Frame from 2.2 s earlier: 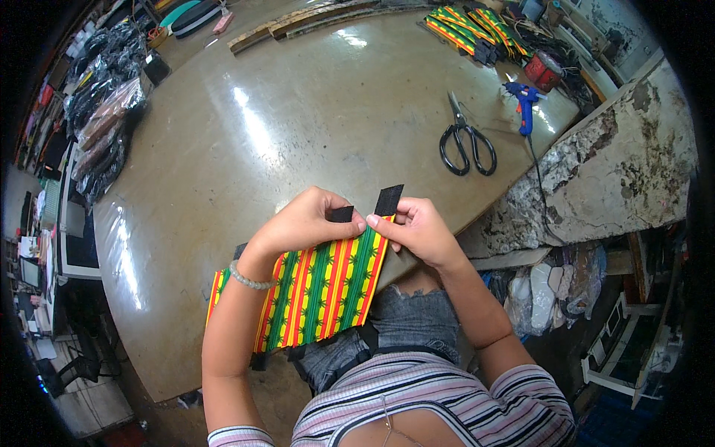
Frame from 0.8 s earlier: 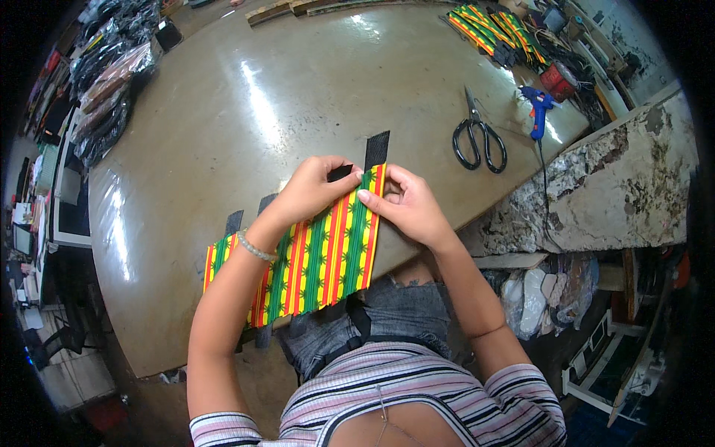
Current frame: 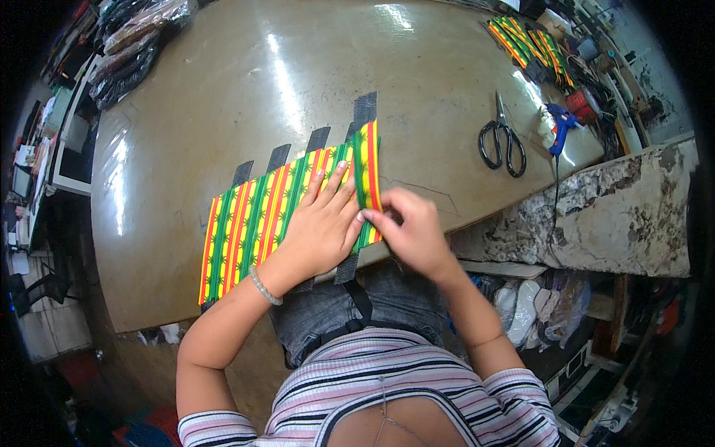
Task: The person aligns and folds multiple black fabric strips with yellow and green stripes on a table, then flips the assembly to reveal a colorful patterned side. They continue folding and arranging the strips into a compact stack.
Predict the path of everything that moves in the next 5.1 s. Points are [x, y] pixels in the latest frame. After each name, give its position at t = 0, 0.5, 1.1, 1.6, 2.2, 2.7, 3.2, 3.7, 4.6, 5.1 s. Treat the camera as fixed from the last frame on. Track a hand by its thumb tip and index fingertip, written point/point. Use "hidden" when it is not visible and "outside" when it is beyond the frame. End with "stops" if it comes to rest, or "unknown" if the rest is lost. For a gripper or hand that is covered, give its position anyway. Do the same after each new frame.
striped patterned fabric sheet with black tabs: [279, 218] [279, 218] [298, 238] [301, 231] [297, 232] [296, 227] [287, 228] [260, 218] [295, 231] [292, 224]
patterned strip with black backing: [368, 173] [441, 151] [416, 87] stops
patterned strip with black backing: hidden hidden [358, 217] [361, 225] [361, 228] [360, 216] [339, 260] [343, 185] [429, 91] [429, 91]
patterned strip with black backing: hidden hidden hidden hidden hidden hidden hidden hidden [334, 201] [348, 211]
left hand: [361, 219]/[361, 188] [363, 218]/[371, 180] [346, 174]/[341, 131] [364, 172]/[349, 175] [367, 166]/[347, 177] [361, 147]/[349, 160] [349, 139]/[335, 134] [333, 224]/[335, 190] [314, 184]/[298, 133] [348, 170]/[343, 163]
right hand: [372, 219]/[370, 209] [428, 151]/[416, 145] [369, 165]/[370, 154] [375, 167]/[375, 151] [371, 163]/[368, 162] [364, 153]/[370, 150] [345, 276]/[335, 261] [345, 224]/[348, 209] [348, 159]/[338, 140] [369, 126]/[363, 109]

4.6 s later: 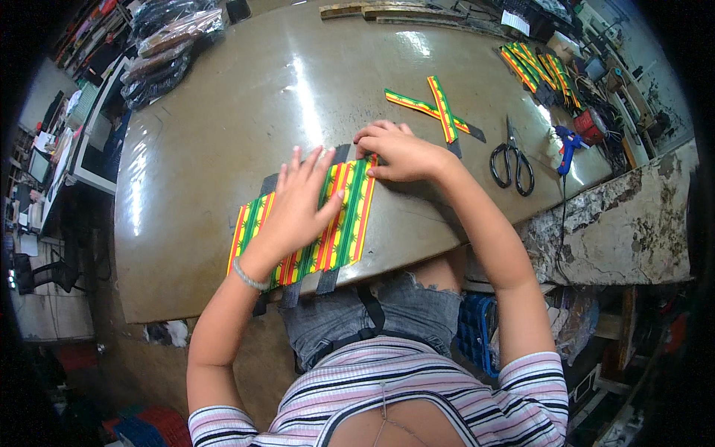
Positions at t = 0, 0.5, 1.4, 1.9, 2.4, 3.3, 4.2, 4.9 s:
striped patterned fabric sheet with black tabs: [318, 240] [318, 231] [323, 231] [305, 239] [294, 214] [296, 213] [310, 215] [310, 215]
patterned strip with black backing: [356, 215] [371, 221] [370, 218] [359, 237] [378, 177] [375, 329] [429, 210] [428, 220]
left hand: [340, 196]/[327, 149] [372, 184]/[367, 178] [367, 162]/[361, 168] [366, 160]/[357, 163] [355, 225]/[362, 196] [358, 252]/[370, 198] [375, 235]/[376, 201] [383, 223]/[382, 224]
right hand: [371, 176]/[363, 159] [393, 145]/[387, 130] [380, 168]/[383, 160] [360, 235]/[355, 226] [368, 199]/[375, 196] [384, 281]/[374, 258] [399, 222]/[390, 215] [416, 217]/[402, 216]

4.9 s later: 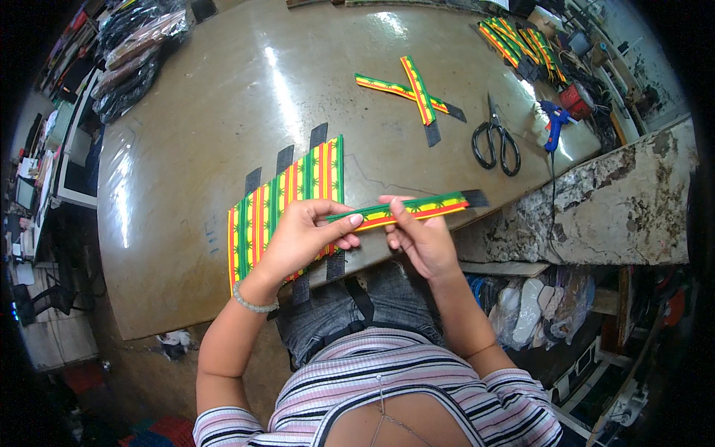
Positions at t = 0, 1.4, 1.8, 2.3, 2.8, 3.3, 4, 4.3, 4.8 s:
patterned strip with black backing: [408, 209] [408, 223] [399, 214] [416, 211] [402, 210] [400, 210] [399, 212] [394, 215] [410, 201]
left hand: [360, 217]/[360, 217] [403, 162]/[411, 170] [401, 157]/[405, 168] [424, 201]/[422, 193] [396, 210]/[404, 192] [397, 228]/[417, 206] [400, 232]/[419, 201] [395, 231]/[412, 207] [411, 211]/[415, 192]
right hand: [395, 207]/[381, 206] [424, 172]/[423, 153] [423, 228]/[422, 222] [456, 177]/[464, 167] [449, 205]/[455, 200] [447, 197]/[453, 194] [457, 200]/[459, 187] [461, 215]/[447, 198] [479, 208]/[474, 199]

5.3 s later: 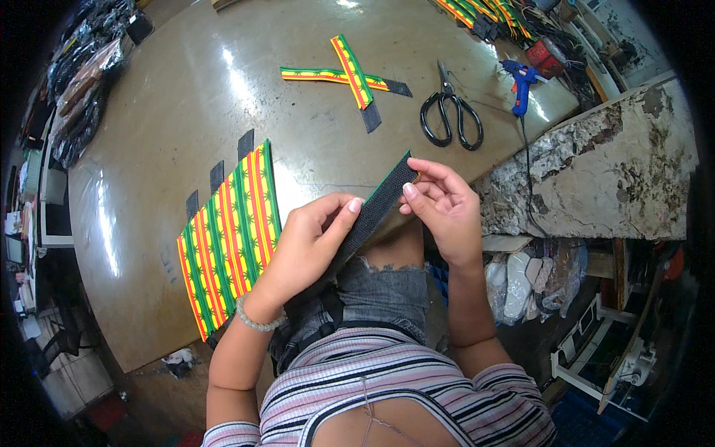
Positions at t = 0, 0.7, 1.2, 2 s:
patterned strip with black backing: [363, 223] [359, 221] [367, 225] [356, 208]
left hand: [363, 204]/[366, 204] [370, 226]/[376, 192] [380, 229]/[382, 193] [335, 221]/[341, 191]
right hand: [404, 191]/[405, 158] [398, 207]/[401, 170] [407, 200]/[411, 183] [396, 193]/[397, 165]

